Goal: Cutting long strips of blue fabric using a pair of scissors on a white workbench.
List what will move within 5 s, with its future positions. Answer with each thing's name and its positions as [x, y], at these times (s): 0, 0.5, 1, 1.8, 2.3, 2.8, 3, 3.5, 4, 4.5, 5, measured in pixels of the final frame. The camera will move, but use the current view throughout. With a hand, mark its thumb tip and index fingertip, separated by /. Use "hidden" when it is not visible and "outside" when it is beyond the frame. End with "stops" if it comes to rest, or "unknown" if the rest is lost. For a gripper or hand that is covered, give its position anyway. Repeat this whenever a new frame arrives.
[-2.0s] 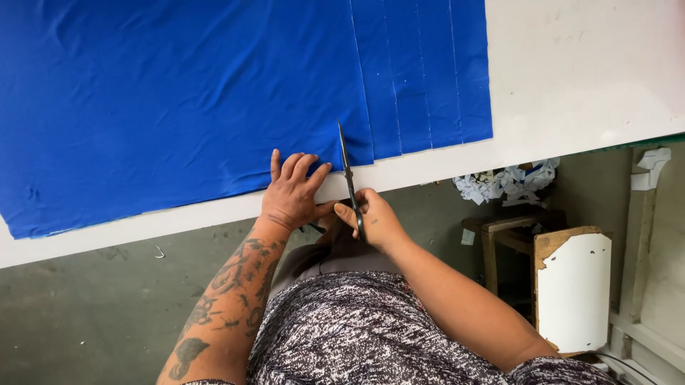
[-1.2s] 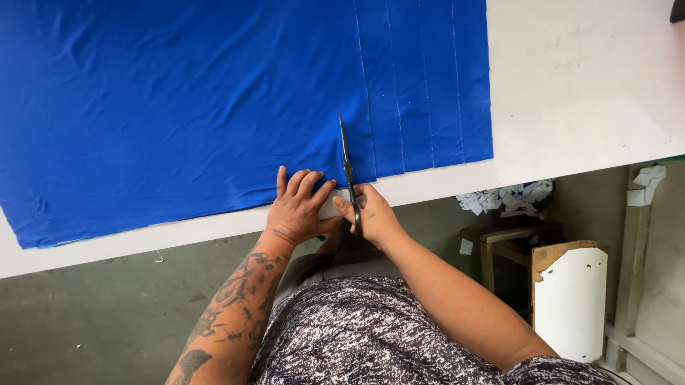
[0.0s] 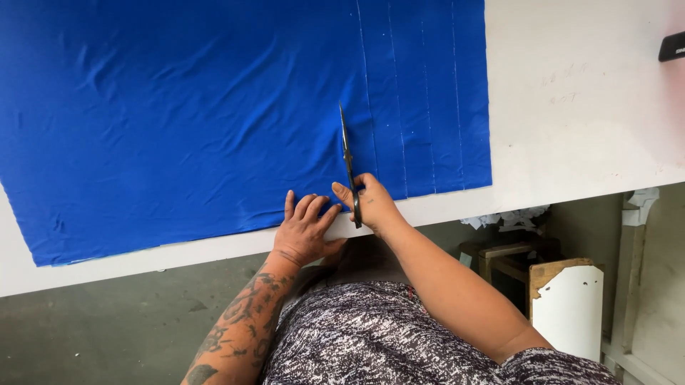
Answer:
black-handled metal scissors: [349, 164] [346, 146] [345, 136] [339, 96] [339, 88] [337, 74] [334, 59] [332, 48] [330, 23] outside outside
right hand: [329, 184]/[349, 185] [327, 163]/[346, 170] [324, 155]/[344, 162] [320, 109]/[339, 125] [318, 100]/[338, 117] [319, 90]/[337, 105] [313, 66]/[334, 90] [312, 60]/[333, 79] [309, 36]/[333, 51] outside/[321, 24] outside/[317, 6]

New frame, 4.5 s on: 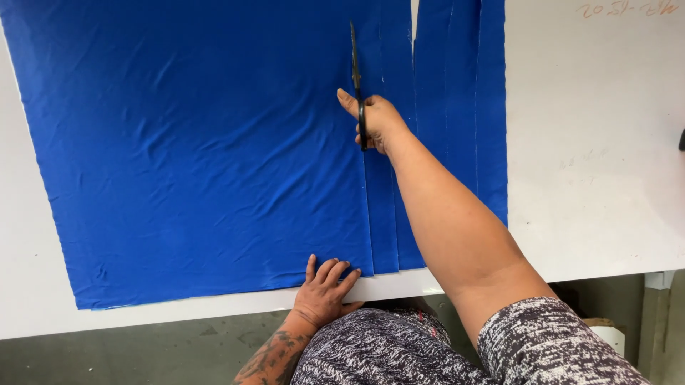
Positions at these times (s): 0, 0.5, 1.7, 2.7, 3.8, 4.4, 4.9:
black-handled metal scissors: [358, 86] [355, 67] [353, 30] outside outside [382, 187] [389, 333]
left hand: [364, 302]/[358, 272] [364, 301]/[358, 272] [341, 288]/[358, 272] [343, 286]/[358, 272] [343, 284]/[357, 272] [358, 300]/[357, 272] [321, 296]/[320, 268]
right hand: [339, 89]/[353, 108] [336, 70]/[351, 93] [334, 29]/[352, 55] [329, 2]/[348, 22] outside [359, 222]/[379, 206] [376, 364]/[388, 346]

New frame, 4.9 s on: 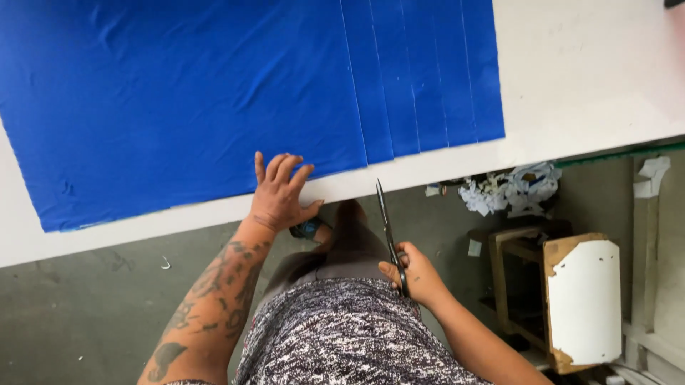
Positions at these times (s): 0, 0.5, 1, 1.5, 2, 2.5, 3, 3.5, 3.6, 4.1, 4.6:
black-handled metal scissors: [390, 235] [351, 218] [346, 210] [345, 204] [347, 205] [343, 188] [339, 169] [335, 153] [334, 147] [331, 130] [329, 117]
right hand: [379, 263]/[390, 252] [335, 247]/[351, 237] [330, 235]/[348, 228] [328, 231]/[347, 222] [334, 231]/[347, 227] [327, 212]/[342, 211] [321, 192]/[340, 192] [317, 174]/[337, 176] [316, 170]/[337, 172] [312, 148]/[333, 157] [310, 136]/[330, 144]

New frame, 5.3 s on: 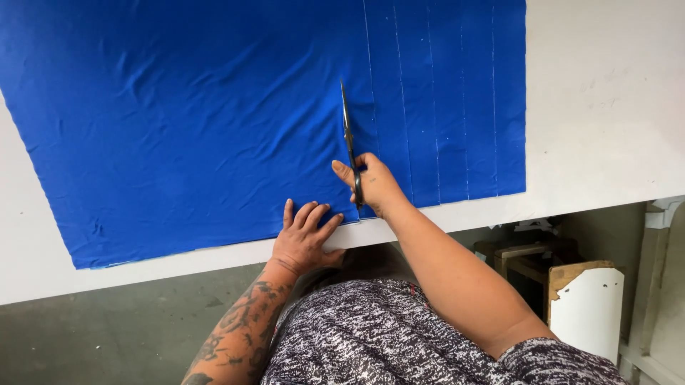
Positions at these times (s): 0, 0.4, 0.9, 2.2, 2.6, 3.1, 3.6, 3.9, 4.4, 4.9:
black-handled metal scissors: [350, 143] [351, 138] [348, 117] [339, 65] [334, 36] [331, 8] outside outside outside outside
left hand: [341, 252]/[340, 216] [340, 250]/[340, 215] [339, 251]/[342, 215] [343, 249]/[341, 216] [346, 248]/[340, 218] [343, 248]/[340, 218] [339, 245]/[341, 219] [339, 246]/[341, 219] [334, 237]/[340, 219] [335, 232]/[341, 218]
right hand: [331, 160]/[349, 166] [331, 160]/[350, 165] [327, 135]/[347, 144] [318, 80]/[339, 97] [315, 49]/[336, 68] [308, 15]/[330, 42] outside/[326, 29] outside/[329, 14] outside outside

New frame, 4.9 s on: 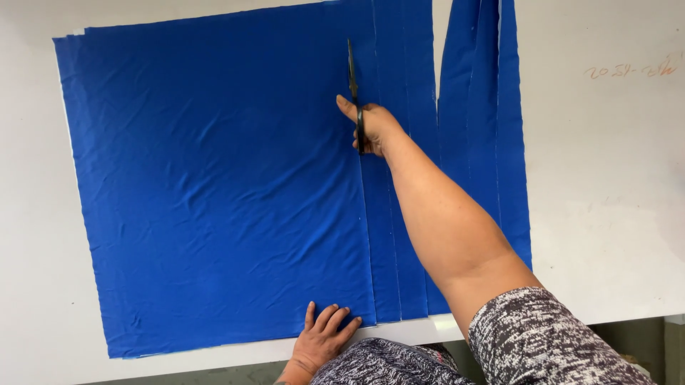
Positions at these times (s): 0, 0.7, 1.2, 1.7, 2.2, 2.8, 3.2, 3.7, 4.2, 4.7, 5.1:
black-handled metal scissors: [354, 94] [351, 71] [349, 64] [348, 59] [348, 48] [377, 175] [394, 366] [373, 382] [355, 364] stops
left hand: [353, 331]/[360, 320] [350, 329]/[359, 321] [351, 329]/[359, 320] [353, 330]/[359, 320] [354, 330]/[358, 319] [357, 348]/[359, 315] [359, 356]/[359, 331] [335, 346]/[332, 317] stops
right hand: [339, 95]/[352, 113] [334, 69]/[353, 91] [331, 65]/[352, 82] [328, 63]/[355, 75] [326, 53]/[357, 63] [361, 208]/[372, 195] outside/[395, 381] outside outside/[355, 379] outside/[356, 370] outside/[354, 378]

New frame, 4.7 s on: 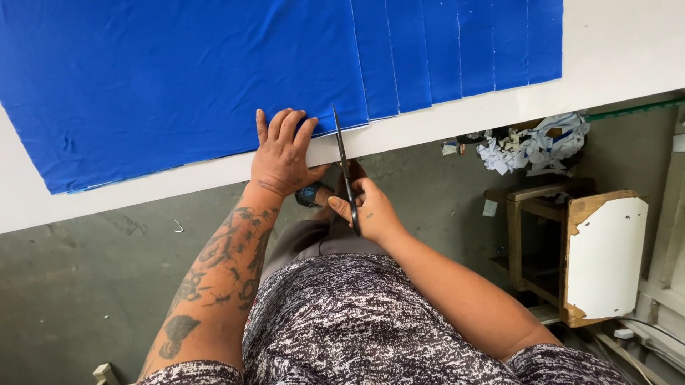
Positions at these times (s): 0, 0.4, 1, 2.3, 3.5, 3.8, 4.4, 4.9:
black-handled metal scissors: [346, 170] [346, 172] [344, 154] [333, 112] [324, 60] [315, 31] [310, 2] outside
left hand: [321, 168]/[315, 121] [321, 168]/[316, 121] [323, 170]/[322, 127] [325, 170]/[323, 127] [325, 171]/[322, 129] [324, 170]/[322, 128] [328, 164]/[322, 123] [320, 127]/[320, 103]
right hand: [329, 198]/[349, 191] [331, 200]/[347, 196] [328, 182]/[344, 181] [314, 136]/[334, 140] [304, 84]/[326, 94] [292, 46]/[319, 67] [285, 17]/[315, 43] outside/[311, 21]

